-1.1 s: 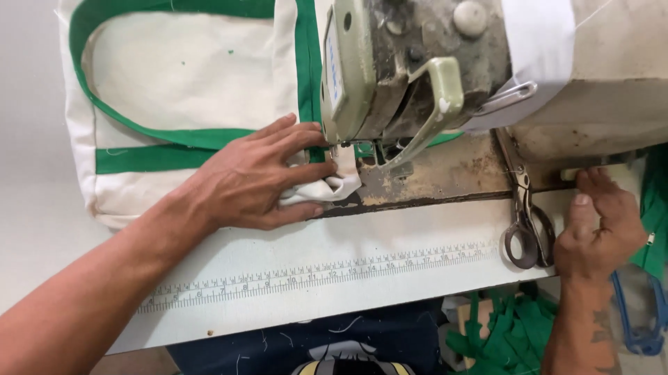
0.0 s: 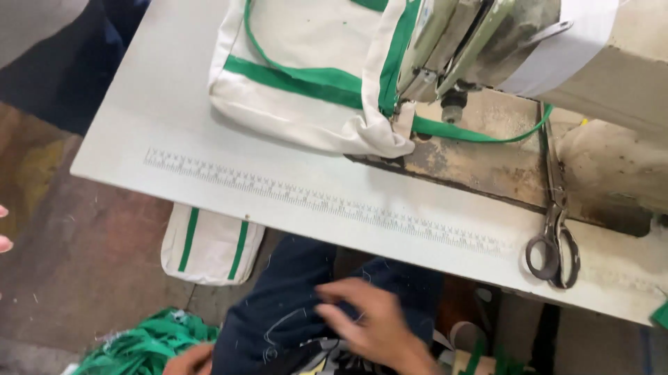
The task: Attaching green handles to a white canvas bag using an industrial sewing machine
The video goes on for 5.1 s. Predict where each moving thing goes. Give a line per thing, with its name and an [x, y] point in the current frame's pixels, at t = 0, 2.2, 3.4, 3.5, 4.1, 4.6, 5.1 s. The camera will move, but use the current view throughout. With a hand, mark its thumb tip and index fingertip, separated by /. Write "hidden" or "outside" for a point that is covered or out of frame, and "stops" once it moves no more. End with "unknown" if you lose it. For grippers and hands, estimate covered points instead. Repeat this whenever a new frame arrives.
white canvas bag with green handles: [313, 68] [313, 68] [318, 9] [323, 4] [310, 17] [314, 31] outside
small dark lighter with silver tip: hidden [122, 244] [118, 39] hidden hidden hidden hidden
right hand: [326, 305]/[324, 285] [331, 245]/[332, 254] [379, 158]/[377, 146] [381, 159]/[372, 149] [376, 142]/[375, 135] [454, 117]/[460, 126] [388, 147]/[380, 128]

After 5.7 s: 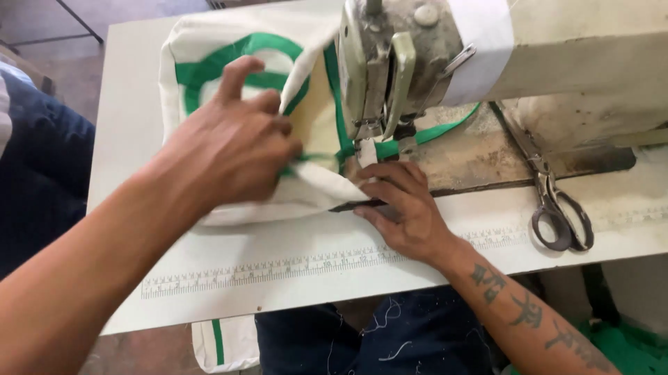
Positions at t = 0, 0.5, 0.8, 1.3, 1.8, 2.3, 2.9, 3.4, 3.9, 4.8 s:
white canvas bag with green handles: [261, 115] [241, 130] [244, 130] [239, 142] [229, 143] [230, 151] [226, 156] [229, 161] [230, 164] [236, 154]
left hand: [269, 168]/[277, 165] [292, 249]/[292, 257] [253, 246]/[339, 234] outside/[391, 256] [380, 251]/[361, 236] [356, 231]/[367, 193] [361, 238]/[359, 206] [357, 243]/[362, 206] [359, 233]/[360, 189] [356, 207]/[356, 167]
right hand: [355, 211]/[360, 184] [363, 223]/[359, 191] [363, 245]/[346, 230] [363, 273]/[352, 244] [381, 200]/[399, 199] [388, 205]/[407, 223] [368, 226]/[380, 229] [362, 216]/[365, 185] [370, 226]/[364, 188] [369, 201]/[361, 166]

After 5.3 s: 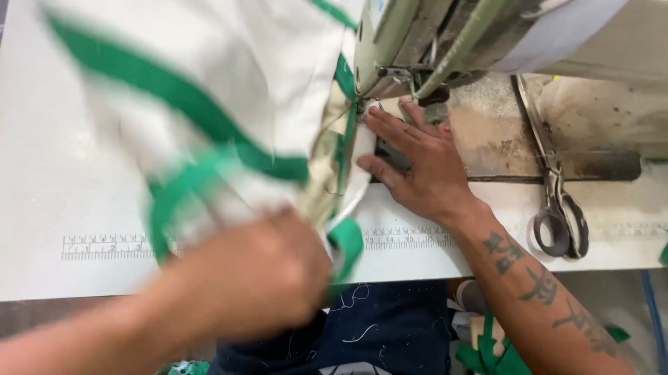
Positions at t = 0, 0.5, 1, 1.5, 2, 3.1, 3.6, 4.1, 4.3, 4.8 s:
white canvas bag with green handles: [219, 109] [206, 145] [190, 142] [209, 137] [202, 133] [208, 140] [212, 139] [208, 142] [184, 142] [187, 132]
left hand: [301, 267]/[310, 255] [394, 309]/[382, 289] [341, 208]/[342, 198] [350, 209]/[349, 202] [380, 181]/[385, 178] [358, 219]/[353, 203] [357, 216]/[359, 192] [342, 224]/[349, 192] [342, 222]/[350, 196] [338, 212]/[357, 186]
right hand: [368, 160]/[371, 116] [398, 224]/[376, 206] [387, 234]/[380, 229] [395, 235]/[386, 232] [391, 230]/[384, 220] [385, 186]/[373, 146] [370, 188]/[366, 132] [370, 187]/[364, 137] [368, 185]/[364, 129] [367, 178]/[363, 119]

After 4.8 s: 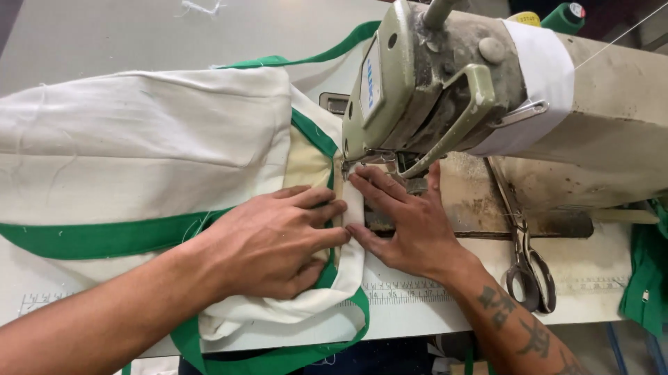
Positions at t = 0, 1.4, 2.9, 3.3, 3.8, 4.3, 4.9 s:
white canvas bag with green handles: [177, 182] [184, 204] [201, 160] [190, 179] [188, 190] [195, 177] [197, 162]
left hand: [325, 265]/[342, 238] [321, 259]/[347, 229] [340, 159]/[343, 125] [312, 296]/[317, 283] [323, 251]/[351, 213] [327, 240]/[350, 207] [320, 218]/[347, 193]
right hand: [352, 228]/[349, 173] [369, 290]/[348, 268] [358, 238]/[343, 223] [355, 239]/[345, 223] [361, 255]/[360, 240] [368, 237]/[363, 235] [538, 226]/[534, 211]

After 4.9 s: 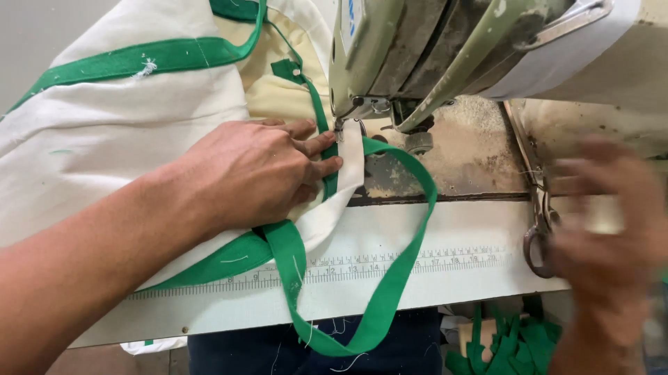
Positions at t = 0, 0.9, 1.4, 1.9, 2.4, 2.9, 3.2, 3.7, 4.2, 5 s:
white canvas bag with green handles: [172, 135] [161, 129] [150, 150] [92, 224] [87, 228] [87, 228] [87, 228] [79, 231] [65, 241] outside
large metal scissors: [540, 203] [540, 203] [540, 203] [540, 203] [477, 206] [424, 241] [430, 230] [421, 292] [440, 263] [413, 317]
left hand: [313, 192]/[344, 162] [338, 155]/[316, 100] [336, 192]/[324, 113] [286, 276]/[279, 187] [306, 185]/[292, 193] [305, 181]/[301, 188] [308, 178]/[302, 184] [245, 259]/[292, 194] [232, 234]/[277, 192] [92, 374]/outside

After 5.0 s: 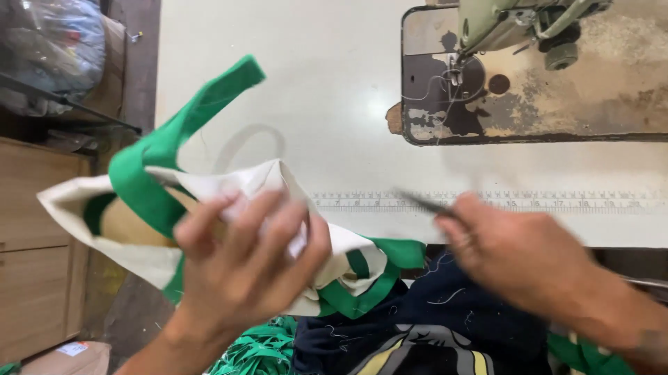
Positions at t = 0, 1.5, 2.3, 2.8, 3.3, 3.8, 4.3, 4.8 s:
white canvas bag with green handles: [219, 234] [248, 116] [253, 68] [239, 43] [272, 25] [267, 48] [293, 32] outside

